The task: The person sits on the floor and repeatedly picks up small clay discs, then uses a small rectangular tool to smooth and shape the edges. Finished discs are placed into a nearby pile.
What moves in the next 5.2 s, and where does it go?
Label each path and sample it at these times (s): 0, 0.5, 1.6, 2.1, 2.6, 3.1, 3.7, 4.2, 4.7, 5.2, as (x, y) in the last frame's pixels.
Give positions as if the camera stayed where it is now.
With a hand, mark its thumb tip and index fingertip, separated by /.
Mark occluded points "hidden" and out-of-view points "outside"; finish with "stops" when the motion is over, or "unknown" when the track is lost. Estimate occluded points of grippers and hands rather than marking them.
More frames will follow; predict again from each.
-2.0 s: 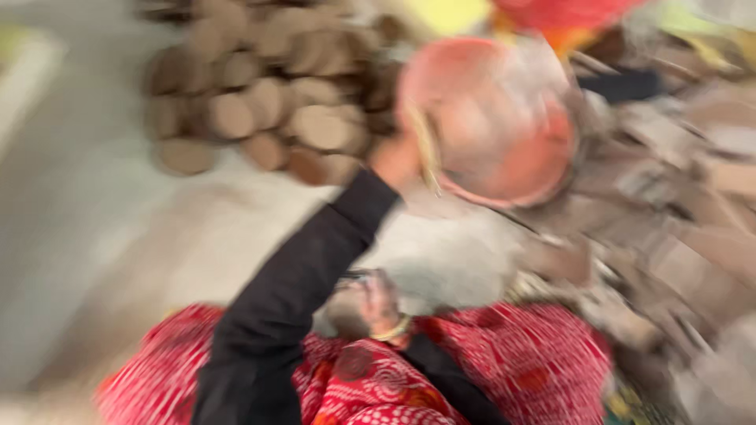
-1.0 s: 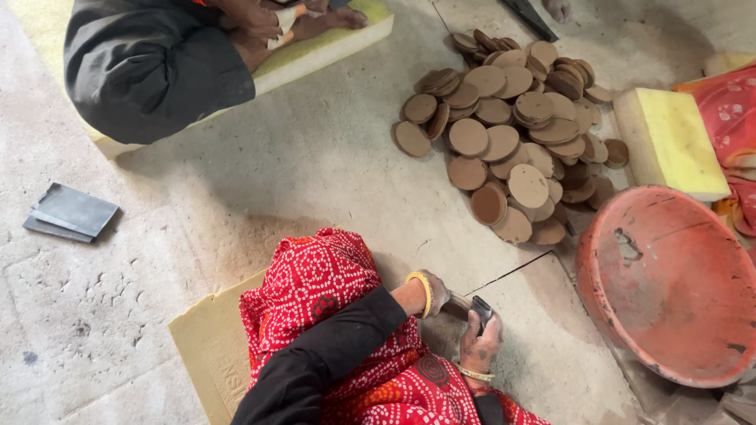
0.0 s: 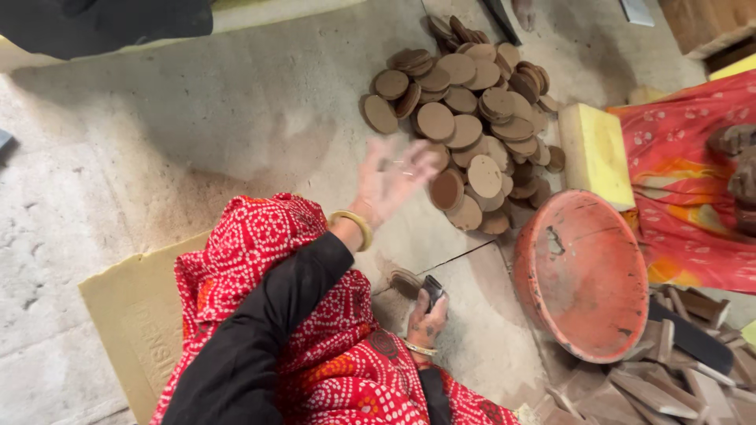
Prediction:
small stack of clay discs: (405, 283) (402, 282) (384, 281) (390, 285) (395, 295) (402, 288) (398, 290) (409, 290) (405, 298) (400, 301)
small dark rectangular sanding tool: (432, 289) (428, 288) (407, 297) (419, 306) (419, 310) (419, 303) (417, 309) (432, 313) (426, 308) (420, 305)
left hand: (369, 136)/(406, 136) (333, 124)/(375, 119) (367, 287)/(391, 268) (386, 291)/(391, 279) (382, 293)/(393, 274) (406, 267)/(418, 237) (404, 266)/(415, 232) (402, 297)/(412, 279) (398, 301)/(414, 290) (389, 302)/(408, 291)
right hand: (424, 292)/(435, 294) (423, 289)/(435, 291) (403, 300)/(413, 298) (414, 305)/(424, 303) (418, 306)/(426, 299) (419, 304)/(423, 300) (410, 315)/(417, 303) (427, 313)/(432, 308) (428, 314)/(435, 308) (426, 317)/(427, 301)

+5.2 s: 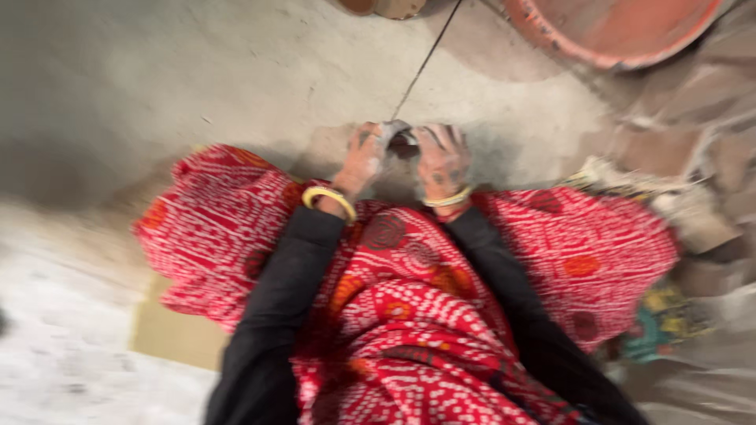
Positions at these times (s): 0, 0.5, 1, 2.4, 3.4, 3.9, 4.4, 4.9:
small stack of clay discs: (399, 141) (398, 141) (396, 133) (392, 134) (396, 135) (410, 127) (405, 127) (393, 132)
small dark rectangular sanding tool: (412, 137) (416, 138) (428, 134) (420, 132) (434, 128) (440, 126) hidden hidden
left hand: (390, 149)/(400, 125) (388, 148)/(398, 124) (398, 141)/(403, 124) (390, 147)/(397, 128) (393, 149)/(398, 122) (414, 138)/(415, 121) (402, 137)/(415, 117) (385, 151)/(401, 119)
right hand: (427, 144)/(417, 127) (422, 145)/(415, 131) (434, 138)/(438, 130) (425, 136)/(427, 129) (421, 137)/(416, 126) (444, 133)/(449, 120) (431, 131)/(425, 117) (424, 134)/(416, 117)

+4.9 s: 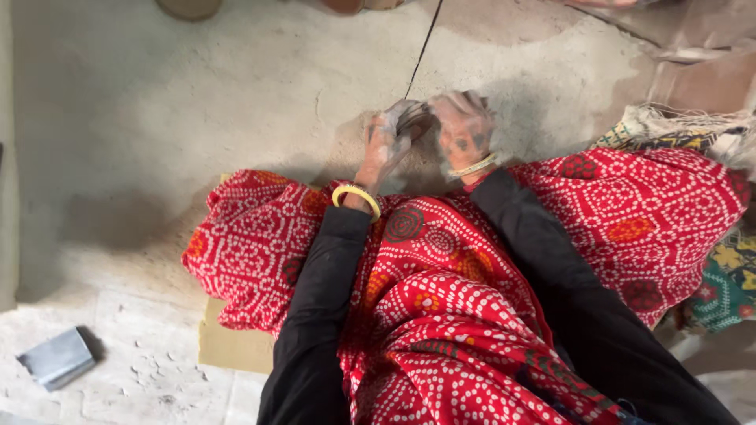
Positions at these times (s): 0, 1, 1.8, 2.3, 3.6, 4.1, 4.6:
small stack of clay discs: (412, 119) (420, 105) (412, 112) (415, 121) (402, 121) (370, 136) (369, 127)
small dark rectangular sanding tool: hidden hidden (444, 110) (430, 105) (426, 112) hidden hidden
left hand: (408, 139)/(418, 104) (421, 111)/(425, 87) (422, 119)/(421, 98) (420, 125)/(426, 102) (405, 132)/(407, 114) (379, 142)/(377, 133) (383, 122)/(381, 107)
right hand: (441, 117)/(430, 101) (436, 95)/(433, 82) (435, 110)/(439, 102) (433, 111)/(434, 102) (427, 114)/(430, 110) (385, 138)/(379, 126) (388, 128)/(380, 113)

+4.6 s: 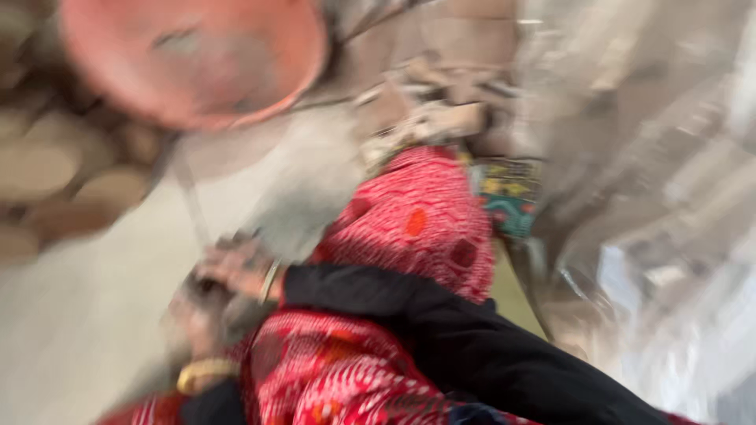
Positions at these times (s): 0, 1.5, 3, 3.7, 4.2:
small stack of clay discs: (207, 287) (227, 263) (227, 258) (216, 264) (230, 264)
small dark rectangular sanding tool: hidden hidden (220, 253) (239, 240) hidden
left hand: (217, 273)/(205, 264) (241, 267)/(232, 245) (242, 261)/(232, 250) (227, 262)/(220, 252) (242, 260)/(230, 251)
right hand: (220, 277)/(202, 272) (245, 246)/(232, 242) (229, 251)/(219, 247) (239, 242)/(237, 234) (240, 250)/(230, 249)

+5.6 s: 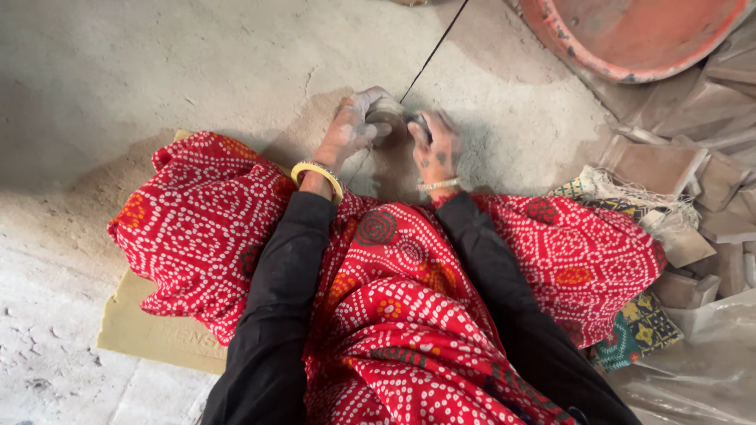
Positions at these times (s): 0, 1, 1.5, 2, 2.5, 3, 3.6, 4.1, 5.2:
small stack of clay discs: (386, 119) (386, 119) (384, 114) (385, 107) (406, 99) (408, 87) (413, 90) (414, 87) (395, 103)
small dark rectangular sanding tool: (418, 124) (414, 115) (400, 108) (420, 113) (437, 118) (435, 102) (438, 103) (439, 100) (420, 115)
left hand: (383, 131)/(392, 109) (388, 125)/(389, 107) (390, 124)/(392, 101) (394, 125)/(399, 109) (411, 108)/(405, 68) (412, 92)/(406, 57) (415, 90)/(409, 55) (420, 83)/(410, 47) (392, 115)/(394, 94)
right hand: (409, 123)/(415, 114) (416, 123)/(422, 115) (406, 116)/(407, 108) (402, 111)/(400, 101) (423, 117)/(435, 112) (408, 103)/(421, 93) (427, 105)/(438, 96) (427, 103)/(440, 94) (412, 116)/(420, 107)

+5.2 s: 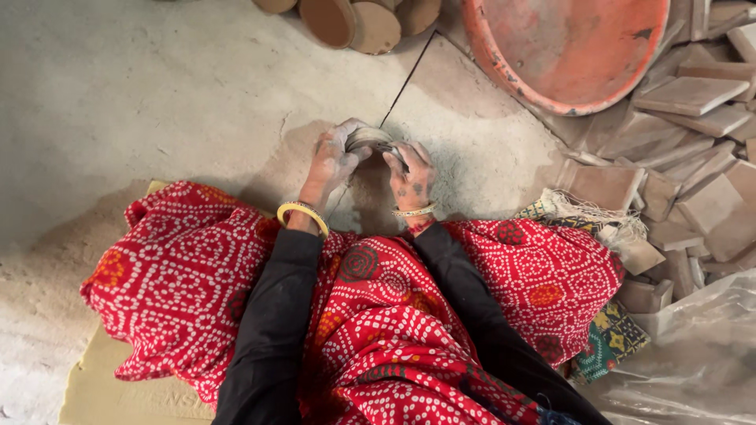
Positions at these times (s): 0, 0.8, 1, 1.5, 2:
right hand: (387, 152)/(394, 144) (383, 152)/(379, 141) stops

